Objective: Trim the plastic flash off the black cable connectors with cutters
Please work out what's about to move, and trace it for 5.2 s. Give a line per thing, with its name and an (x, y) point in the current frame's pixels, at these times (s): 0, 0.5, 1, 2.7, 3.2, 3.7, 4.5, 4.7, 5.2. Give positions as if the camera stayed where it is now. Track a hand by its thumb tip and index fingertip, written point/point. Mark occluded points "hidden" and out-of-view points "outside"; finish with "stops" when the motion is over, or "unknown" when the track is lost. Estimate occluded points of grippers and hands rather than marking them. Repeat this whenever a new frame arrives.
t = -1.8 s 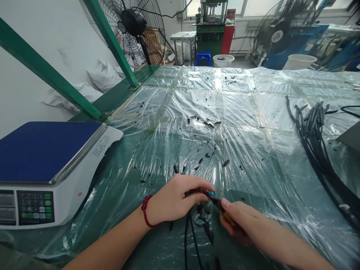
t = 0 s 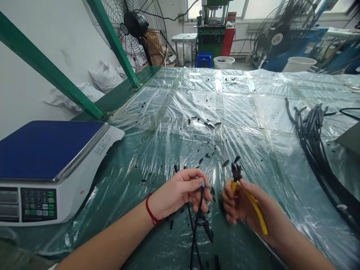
yellow-handled cutters: (240, 187) (221, 229) (212, 246) hidden hidden (217, 187) (219, 205) (218, 206) (219, 215)
black cable with blue-tipped connector: (196, 224) (178, 243) outside hidden hidden hidden hidden hidden hidden
black cable with blue-tipped connector: (192, 225) (192, 251) outside hidden hidden (186, 169) (190, 218) (196, 218) (202, 234)
left hand: (207, 178)/(207, 187) (183, 197)/(189, 204) unknown
right hand: (238, 177)/(235, 198) (217, 258)/(198, 239) (204, 258)/(190, 256) unknown

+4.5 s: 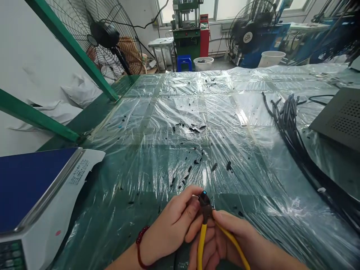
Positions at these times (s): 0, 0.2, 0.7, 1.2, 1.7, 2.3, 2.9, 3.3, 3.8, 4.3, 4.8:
yellow-handled cutters: (209, 222) (208, 223) (210, 234) (212, 239) (214, 245) (213, 252) (212, 251) (214, 253) (219, 259) (214, 255) (214, 252)
black cable with blue-tipped connector: (179, 246) (185, 245) (191, 263) (191, 264) (191, 262) (188, 261) (187, 260) (187, 261) (189, 262) (186, 260) (186, 258)
left hand: (200, 201)/(209, 197) (203, 202)/(209, 201) (207, 211)/(211, 213) (208, 214)/(211, 224) (206, 224)/(216, 226) (203, 228)/(211, 230) (203, 229)/(210, 231) (204, 229)/(210, 233) (203, 235)/(214, 240) (203, 233)/(216, 239) (203, 229)/(214, 237)
right hand: (214, 207)/(187, 242) (212, 213)/(188, 245) (213, 231)/(189, 259) (218, 234)/outside (215, 245)/outside (216, 255)/outside (214, 249)/outside (216, 250)/outside outside outside (201, 267)/outside

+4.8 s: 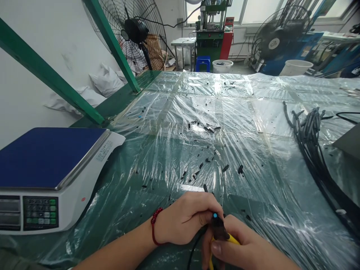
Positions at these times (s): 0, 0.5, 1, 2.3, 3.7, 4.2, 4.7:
yellow-handled cutters: (222, 239) (221, 240) (222, 237) (225, 248) (224, 216) (232, 206) (232, 210)
black cable with blue-tipped connector: (199, 237) (198, 238) (199, 236) (198, 241) (189, 236) (194, 232) (197, 232)
left hand: (217, 214)/(224, 225) (218, 216)/(224, 224) (218, 213)/(224, 220) (219, 220)/(226, 232) (217, 190)/(218, 195) (212, 187)/(215, 190) (217, 198)/(221, 198)
right hand: (210, 248)/(207, 267) (214, 248)/outside (213, 245)/(203, 267) outside/(225, 265) (211, 214)/(214, 233) (217, 202)/(213, 207) (216, 206)/(215, 220)

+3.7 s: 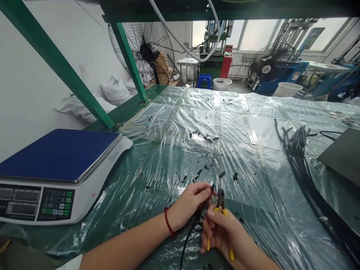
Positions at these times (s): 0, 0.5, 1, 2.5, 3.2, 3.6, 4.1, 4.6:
yellow-handled cutters: (220, 212) (228, 205) (227, 208) (215, 223) (216, 223) (217, 223) (217, 224) (217, 226)
black cable with blue-tipped connector: (190, 229) (195, 224) (197, 224) (195, 232) stops
left hand: (215, 190)/(216, 196) (211, 187)/(214, 190) (215, 195)/(219, 196) (211, 193)/(210, 196) (210, 194)/(210, 198) (211, 194)/(210, 197) (212, 196)/(211, 199) (212, 198)/(213, 201)
right hand: (210, 209)/(211, 227) (215, 201)/(211, 206) (214, 204)/(213, 217) (215, 210)/(206, 242) (213, 211)/(210, 249) (208, 224)/(211, 249) (203, 236)/(210, 245) (199, 244)/(211, 244)

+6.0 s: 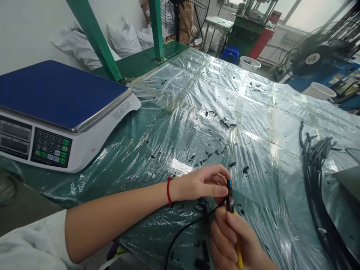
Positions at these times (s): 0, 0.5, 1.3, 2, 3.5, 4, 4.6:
yellow-handled cutters: (232, 213) (235, 207) (232, 204) (236, 204) (227, 204) (225, 208) (225, 208)
black cable with blue-tipped connector: (192, 222) (191, 208) (187, 199) (188, 200) (194, 201) (200, 210) (203, 211)
left hand: (233, 193)/(232, 185) (228, 188)/(219, 182) (227, 186)/(221, 188) (228, 187)/(222, 189) (224, 175)/(226, 171) (228, 174)/(225, 176) (227, 175)/(225, 177)
right hand: (227, 211)/(231, 239) (234, 194)/(237, 232) (231, 197)/(222, 219) (234, 195)/(234, 221) (232, 196)/(218, 216) (233, 204)/(215, 225) (227, 198)/(212, 227)

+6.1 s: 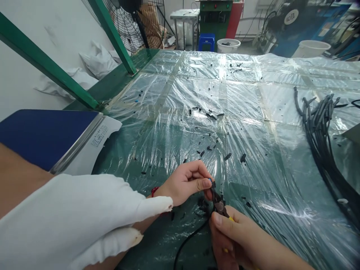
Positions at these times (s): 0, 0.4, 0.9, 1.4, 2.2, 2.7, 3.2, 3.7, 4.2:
yellow-handled cutters: (223, 215) (224, 209) (237, 202) (234, 198) (222, 212) (218, 216) (218, 213) (218, 209) (217, 206)
black cable with blue-tipped connector: (194, 233) (195, 230) (202, 229) (202, 230) (196, 226) (193, 231) (191, 227) (193, 227) (196, 223)
left hand: (214, 182)/(208, 182) (210, 176)/(207, 176) (206, 175)/(209, 174) (214, 178)/(214, 183) (211, 175)/(212, 176) (213, 185)/(213, 182) (214, 188)/(214, 184) (213, 185)/(213, 184) (214, 185)/(212, 183)
right hand: (214, 212)/(224, 246) (217, 205)/(223, 239) (229, 200)/(228, 219) (228, 195)/(225, 208) (228, 215)/(208, 233) (224, 216)/(206, 233) (217, 216)/(205, 235) (217, 195)/(205, 237) (215, 199)/(211, 230)

